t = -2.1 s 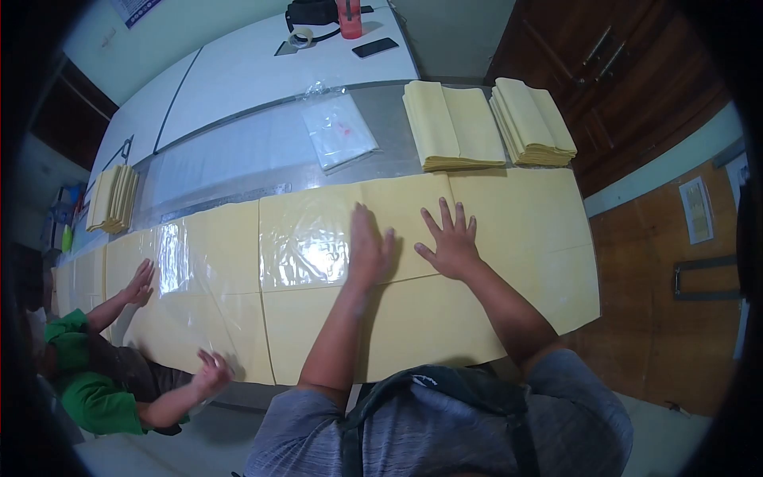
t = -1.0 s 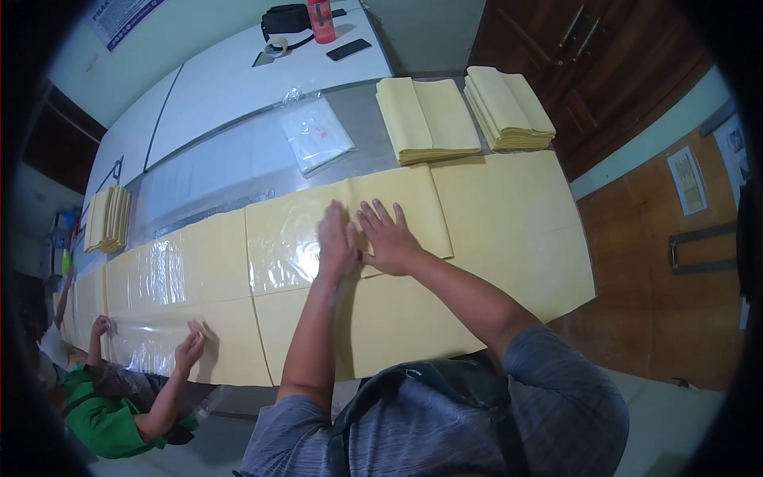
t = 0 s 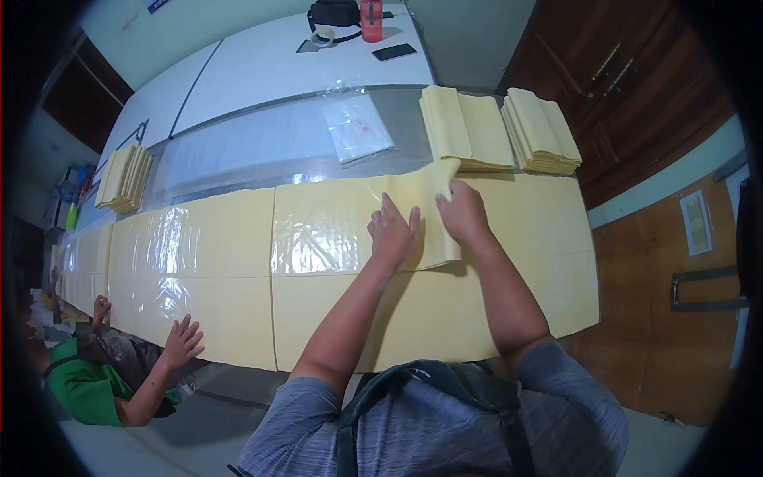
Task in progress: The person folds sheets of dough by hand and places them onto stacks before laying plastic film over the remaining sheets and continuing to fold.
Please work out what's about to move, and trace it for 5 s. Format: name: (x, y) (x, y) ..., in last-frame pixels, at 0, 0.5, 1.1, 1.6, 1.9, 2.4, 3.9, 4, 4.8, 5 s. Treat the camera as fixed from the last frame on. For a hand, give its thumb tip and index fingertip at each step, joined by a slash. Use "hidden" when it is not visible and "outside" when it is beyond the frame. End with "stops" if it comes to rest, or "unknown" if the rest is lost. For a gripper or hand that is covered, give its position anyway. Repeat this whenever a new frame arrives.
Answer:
yellow dough sheet: (381, 224) (338, 225) (337, 225) (336, 227) (335, 227) (346, 223) (474, 124) stops
left hand: (413, 210)/(383, 198) (317, 198)/(338, 197) (296, 188)/(295, 179) (286, 195)/(278, 182) (290, 201)/(279, 211) (334, 218)/(329, 192) (449, 101)/(443, 110) (447, 103)/(439, 112) (318, 131)/(310, 137) (304, 122)/(301, 127)
right hand: (438, 196)/(448, 196) (344, 251)/(358, 213) (338, 272)/(340, 227) (344, 235)/(356, 197) unknown

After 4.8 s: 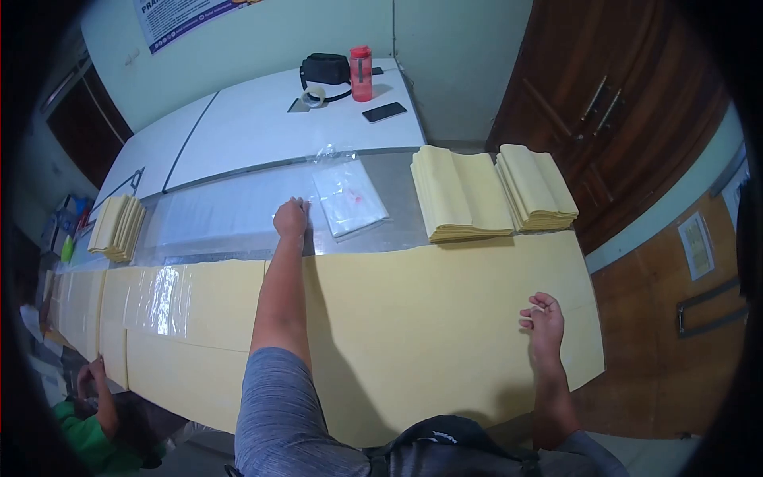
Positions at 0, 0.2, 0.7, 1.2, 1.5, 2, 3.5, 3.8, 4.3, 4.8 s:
clear plastic film sheet: (232, 217) (226, 213) (254, 192) (281, 338) (396, 355) (409, 366) (446, 358) (415, 365) (417, 370) (428, 369)
left hand: (307, 201)/(300, 207) (293, 191)/(290, 196) (478, 234)/(423, 152) unknown
right hand: (535, 309)/(537, 296) (535, 316)/(536, 303) (471, 321)/(488, 268) (508, 388)/(499, 384) (594, 350)/(597, 346) (526, 370)/(541, 334) (427, 425)/(422, 420) (534, 351)/(537, 348) (555, 351)/(558, 350) (550, 354)/(559, 334)

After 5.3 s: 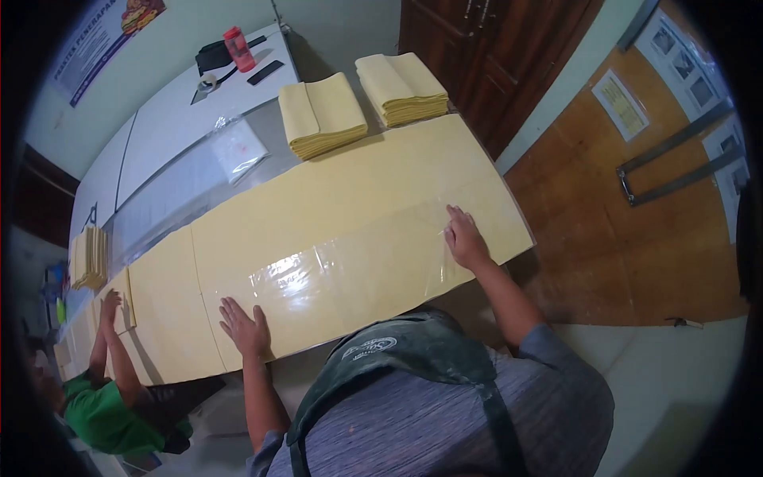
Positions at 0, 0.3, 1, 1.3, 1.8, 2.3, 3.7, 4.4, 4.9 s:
yellow dough sheet: (370, 274) (370, 274) (370, 274) (370, 274) (370, 274) (370, 274) (370, 274) (379, 254) (388, 248)
clear plastic film sheet: hidden hidden (466, 197) (466, 220) (358, 159) (330, 205) (330, 195) stops
right hand: (449, 229)/(451, 212) (452, 227)/(453, 213) (497, 167)/(524, 109) (472, 207)/(493, 189) (556, 153)/(554, 152) (449, 134)/(454, 135) (398, 169)/(410, 139) (504, 208)/(525, 199) (510, 221)/(514, 217)

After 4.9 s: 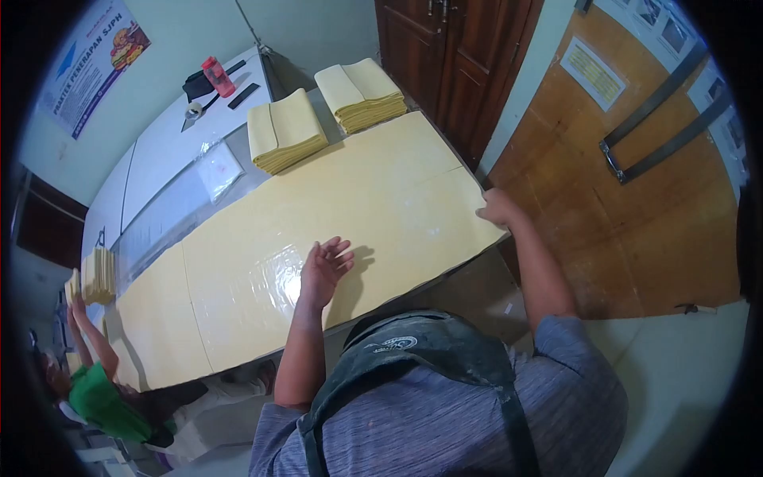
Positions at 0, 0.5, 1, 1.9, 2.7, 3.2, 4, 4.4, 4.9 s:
yellow dough sheet: (364, 253) (336, 276) (320, 281) (316, 282) (286, 297) (275, 296) (241, 319) (230, 323) (235, 323)
clear plastic film sheet: (340, 265) (283, 288) (274, 293) (267, 301) (226, 318) (224, 324) (193, 319) (193, 318) (206, 330)
left hand: (315, 243)/(338, 238) (338, 246)/(358, 251) (347, 258)/(323, 238) (345, 269)/(324, 260) (245, 298)/(251, 289) (295, 305)/(261, 294) (201, 308)/(216, 300) (211, 321)/(197, 316) (221, 355)/(218, 366)
right hand: (476, 213)/(481, 209) (374, 265)/(382, 219) (378, 258)/(385, 213) (399, 237)/(406, 235) (318, 303)/(320, 265) (321, 272)/(329, 267) (252, 334)/(245, 303) (252, 334)/(243, 302) unknown

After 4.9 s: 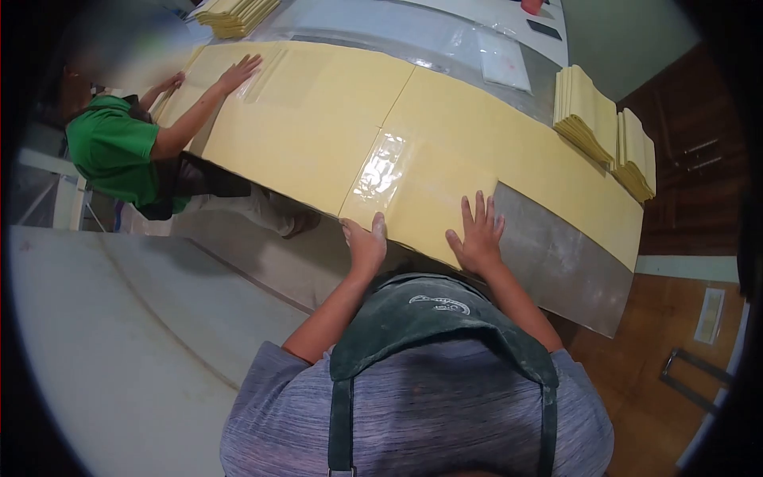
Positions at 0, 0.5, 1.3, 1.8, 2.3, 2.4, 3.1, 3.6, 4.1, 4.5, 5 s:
yellow dough sheet: (423, 200) (427, 197) (445, 206) (443, 207) (445, 202) (461, 210) (657, 149) (640, 152) stops
yellow dough sheet: (525, 149) (525, 149) (525, 149) (525, 149) (525, 149) (525, 149) (525, 149) (525, 149) (525, 149) (529, 189) (511, 176)
clear plastic film sheet: (515, 145) (515, 145) (515, 145) (515, 145) (515, 145) (515, 145) (515, 145) (515, 145) (515, 145) (515, 145) (455, 145)
left hand: (378, 214)/(344, 214) (361, 211)/(348, 211) (428, 221)/(431, 190) (418, 183)/(400, 149) (423, 184)/(419, 185) (438, 187)/(434, 185) (659, 129)/(652, 128) (640, 137)/(629, 113) (604, 194)/(601, 187) (590, 177)/(587, 172) (598, 161)/(605, 183)

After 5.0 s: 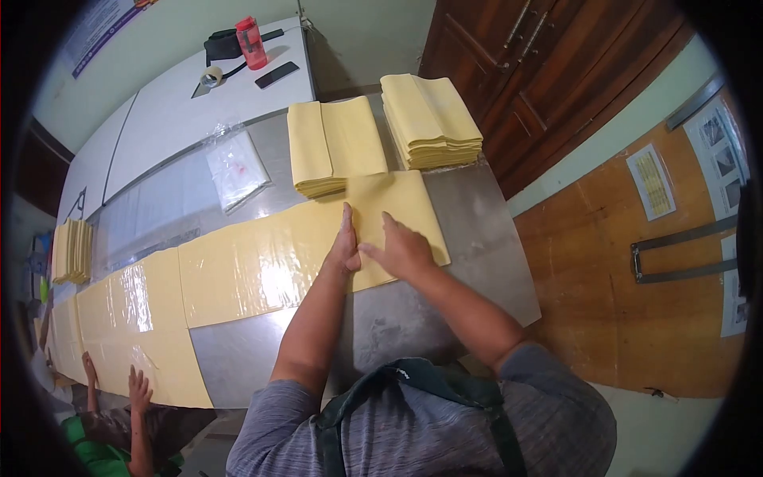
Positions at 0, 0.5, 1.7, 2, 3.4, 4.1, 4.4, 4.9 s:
yellow dough sheet: (334, 244) (320, 251) (303, 254) (270, 261) (208, 277) (219, 275) stops
clear plastic film sheet: (268, 262) (261, 268) (253, 267) (224, 275) (176, 289) (177, 261) (177, 261) (187, 286)
left hand: (355, 203)/(388, 210) (353, 225)/(351, 224) (354, 213)/(335, 219) (259, 246)/(279, 225) (202, 236)/(225, 225) (183, 267)/(177, 261) (219, 326)/(189, 334) (187, 310)/(195, 312)
right hand: (373, 244)/(386, 219) (399, 260)/(413, 219) (383, 204)/(389, 200) (265, 262)/(279, 238) (178, 268)/(201, 243) (232, 300)/(233, 262) unknown

